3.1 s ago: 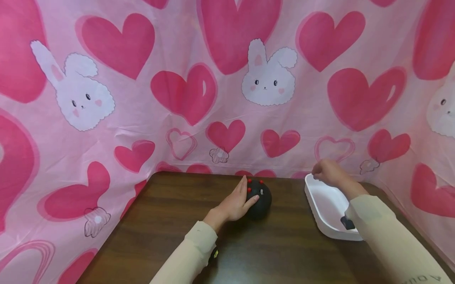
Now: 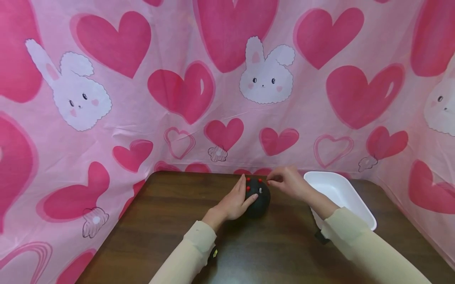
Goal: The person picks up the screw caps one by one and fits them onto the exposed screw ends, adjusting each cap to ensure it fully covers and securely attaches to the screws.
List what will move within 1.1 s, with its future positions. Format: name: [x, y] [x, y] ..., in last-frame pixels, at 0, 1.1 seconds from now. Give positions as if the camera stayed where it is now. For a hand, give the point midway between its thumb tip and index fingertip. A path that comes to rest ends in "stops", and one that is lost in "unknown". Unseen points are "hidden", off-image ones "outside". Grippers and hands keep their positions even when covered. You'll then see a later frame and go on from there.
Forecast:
right hand: [268, 184] [259, 192]

